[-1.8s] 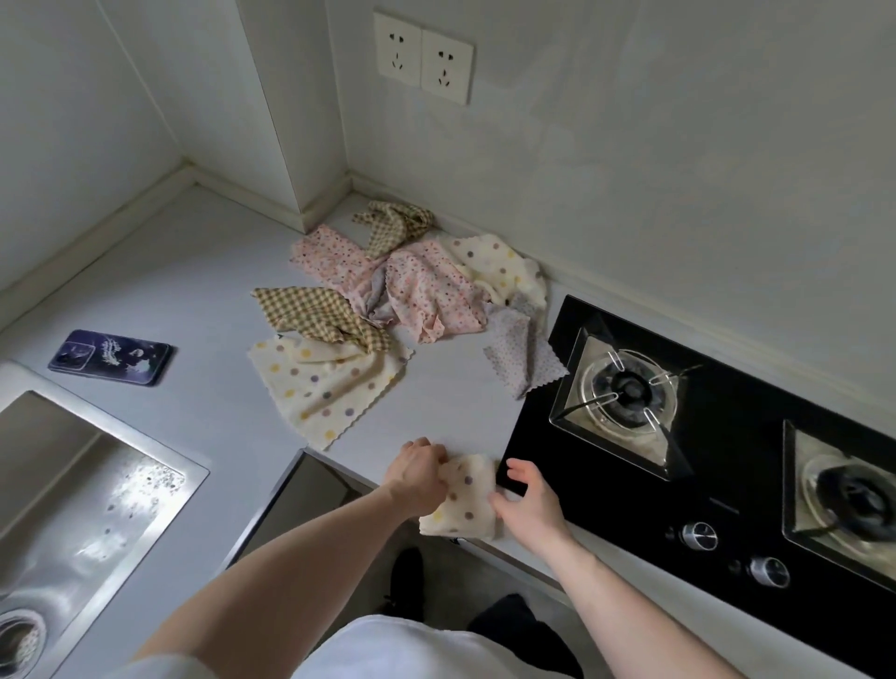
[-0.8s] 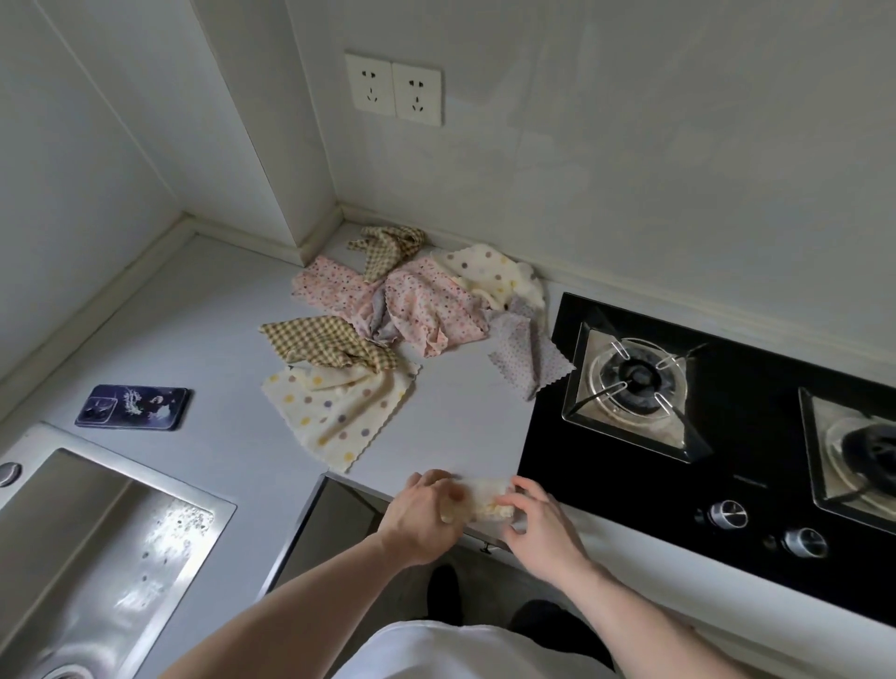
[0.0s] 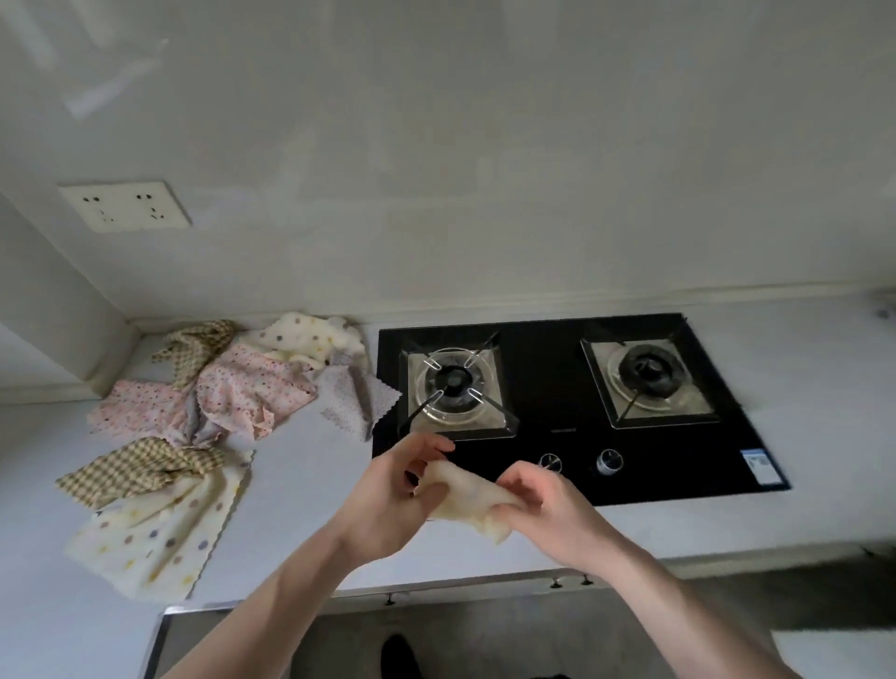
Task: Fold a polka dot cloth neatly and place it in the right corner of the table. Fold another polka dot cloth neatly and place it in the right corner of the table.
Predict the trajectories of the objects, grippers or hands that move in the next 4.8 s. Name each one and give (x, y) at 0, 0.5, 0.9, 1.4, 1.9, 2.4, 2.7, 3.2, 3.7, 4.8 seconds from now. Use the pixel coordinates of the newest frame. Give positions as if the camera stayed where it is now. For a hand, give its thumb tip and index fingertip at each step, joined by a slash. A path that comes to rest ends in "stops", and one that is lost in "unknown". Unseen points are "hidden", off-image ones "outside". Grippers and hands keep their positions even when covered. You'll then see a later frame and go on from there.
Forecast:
cream polka dot cloth: (466, 497) (760, 494) (865, 458) outside outside outside outside outside outside hidden
left hand: (440, 483)/(451, 451) (753, 470)/(731, 470) (861, 423)/(838, 423) outside/(887, 389) outside outside/(890, 371) outside outside outside (723, 608)/(713, 595)
right hand: (488, 514)/(490, 500) (782, 505)/(777, 479) outside/(895, 465) outside outside outside outside outside outside (733, 527)/(692, 492)

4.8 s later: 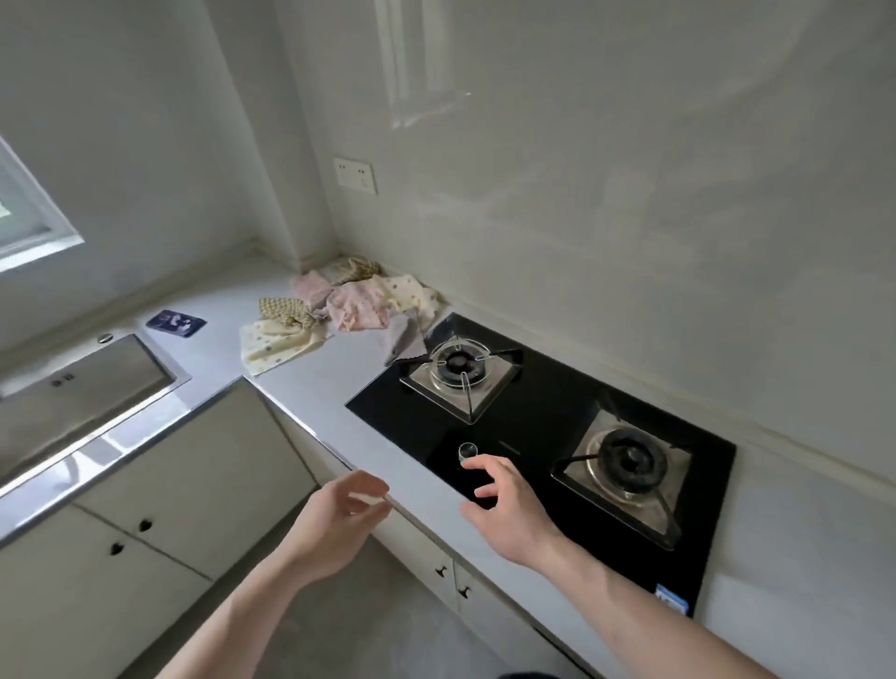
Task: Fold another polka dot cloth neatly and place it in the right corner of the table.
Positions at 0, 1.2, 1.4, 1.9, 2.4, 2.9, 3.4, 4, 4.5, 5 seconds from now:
cream polka dot cloth: (277, 344) (277, 344) (277, 344) (277, 344) (261, 343) (287, 338) (287, 360) (314, 374) (322, 388) (319, 394)
left hand: (384, 500)/(387, 492) (260, 371)/(260, 361) (261, 372)/(264, 366) (251, 363)/(266, 352) (255, 292)/(256, 289) (252, 274)/(258, 278) (256, 299)/(263, 302) (283, 322)/(292, 326) (268, 361)/(284, 362) (266, 381)/(296, 374)
right hand: (461, 498)/(459, 461) (332, 344)/(332, 327) (329, 342)/(335, 324) (302, 346)/(314, 331) (293, 335)/(311, 319) (297, 323)/(295, 323) (308, 342)/(305, 343) (334, 350)/(333, 350) (310, 396)/(319, 395) (322, 390)/(359, 384)

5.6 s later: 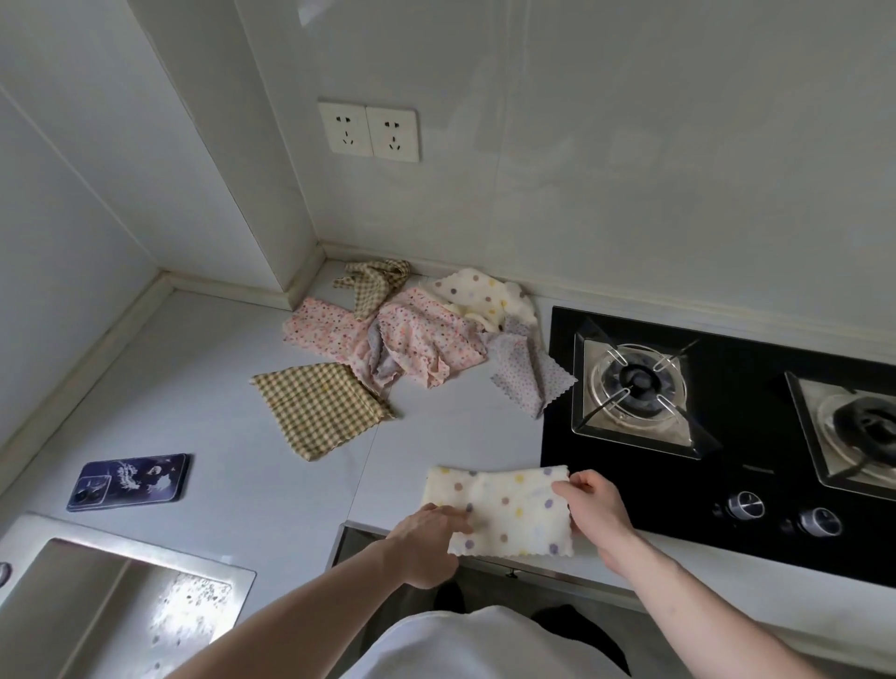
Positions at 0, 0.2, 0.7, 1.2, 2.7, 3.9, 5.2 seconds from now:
cream polka dot cloth: (500, 511) (496, 508) (461, 513) (469, 508) (480, 518) (834, 578) outside
left hand: (451, 548)/(474, 522) (460, 540)/(480, 526) (395, 507)/(418, 497) (424, 549)/(457, 527) (463, 540)/(469, 520) (801, 556)/(763, 518) outside
right hand: (552, 486)/(560, 490) (537, 481)/(548, 482) (453, 487)/(460, 479) (485, 488)/(505, 472) (512, 541)/(502, 520) (856, 599)/(847, 576) outside

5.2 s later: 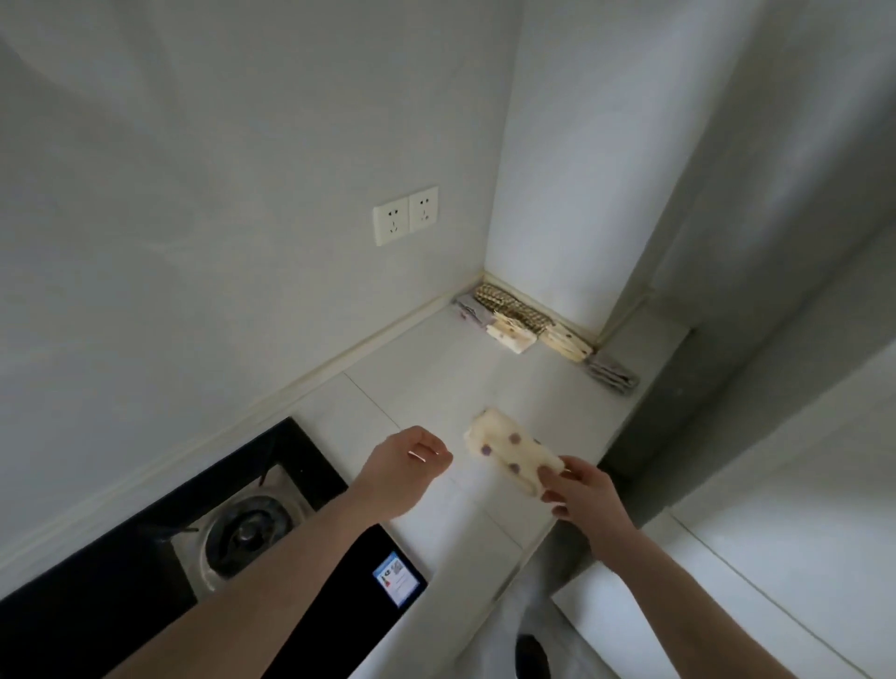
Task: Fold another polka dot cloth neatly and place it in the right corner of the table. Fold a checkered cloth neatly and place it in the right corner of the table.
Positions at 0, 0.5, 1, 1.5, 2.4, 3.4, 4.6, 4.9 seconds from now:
cream polka dot cloth: (512, 451) (553, 377) (552, 365) (546, 355) (542, 343) (548, 365) hidden hidden
left hand: (447, 452)/(444, 453) (471, 413)/(466, 410) (452, 422)/(447, 417) (448, 428)/(445, 422) (417, 472)/(410, 466) (437, 417)/(432, 411) outside outside
right hand: (542, 472)/(540, 467) (566, 391)/(570, 401) (568, 378)/(566, 376) (557, 363)/(562, 367) (529, 362)/(541, 340) (524, 358)/(519, 339) outside outside

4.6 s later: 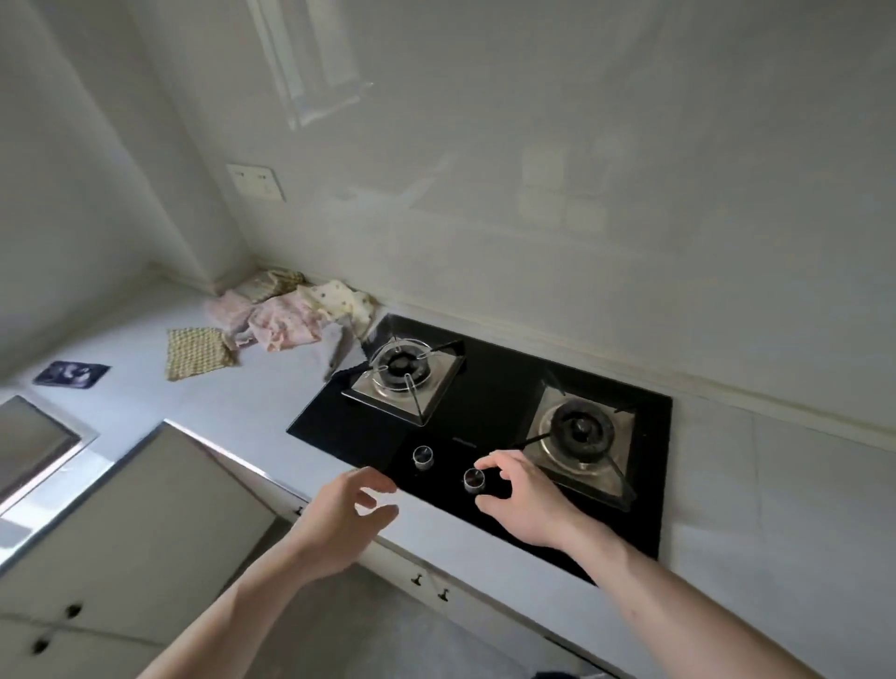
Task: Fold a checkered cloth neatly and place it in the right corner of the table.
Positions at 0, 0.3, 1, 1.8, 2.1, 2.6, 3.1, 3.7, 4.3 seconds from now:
olive checkered cloth: (197, 351) (197, 351) (197, 351) (197, 351) (184, 341) (170, 344) (192, 356) (221, 327) (230, 407)
left hand: (401, 503)/(405, 491) (280, 489)/(282, 480) (191, 414)/(191, 403) (208, 377)/(221, 361) (203, 349)/(216, 336) (151, 295)/(155, 287) (154, 299)/(154, 295) (154, 309)/(154, 307) (176, 399)/(176, 398)
right hand: (487, 495)/(484, 464) (363, 471)/(359, 443) (274, 379)/(275, 363) (238, 360)/(250, 346) (235, 365)/(248, 349) (200, 342)/(228, 318) (219, 350)/(222, 351) (232, 326)/(232, 325) (233, 420)/(229, 417)

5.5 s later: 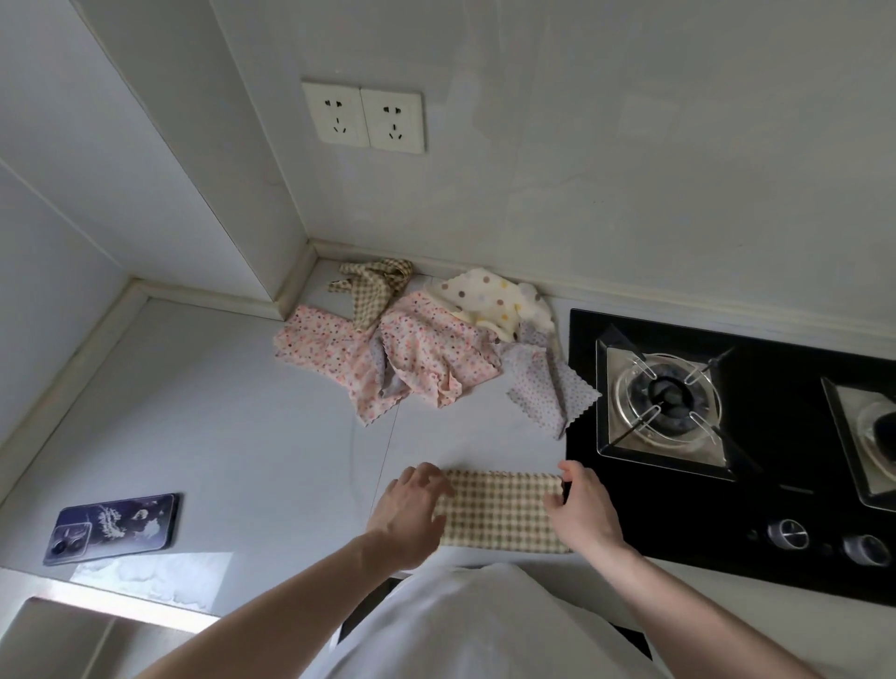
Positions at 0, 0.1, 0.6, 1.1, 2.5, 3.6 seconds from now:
olive checkered cloth: (496, 511) (491, 509) (489, 524) (498, 524) (464, 527) (482, 521)
left hand: (442, 506)/(452, 482) (447, 522)/(459, 501) (439, 535)/(452, 522) (437, 564)/(453, 532) (428, 567)/(450, 552) (439, 559)/(458, 529)
right hand: (551, 492)/(560, 464) (546, 496)/(558, 465) (542, 523)/(548, 520) (546, 518)/(556, 497) (467, 514)/(483, 462) (498, 504)/(501, 497)

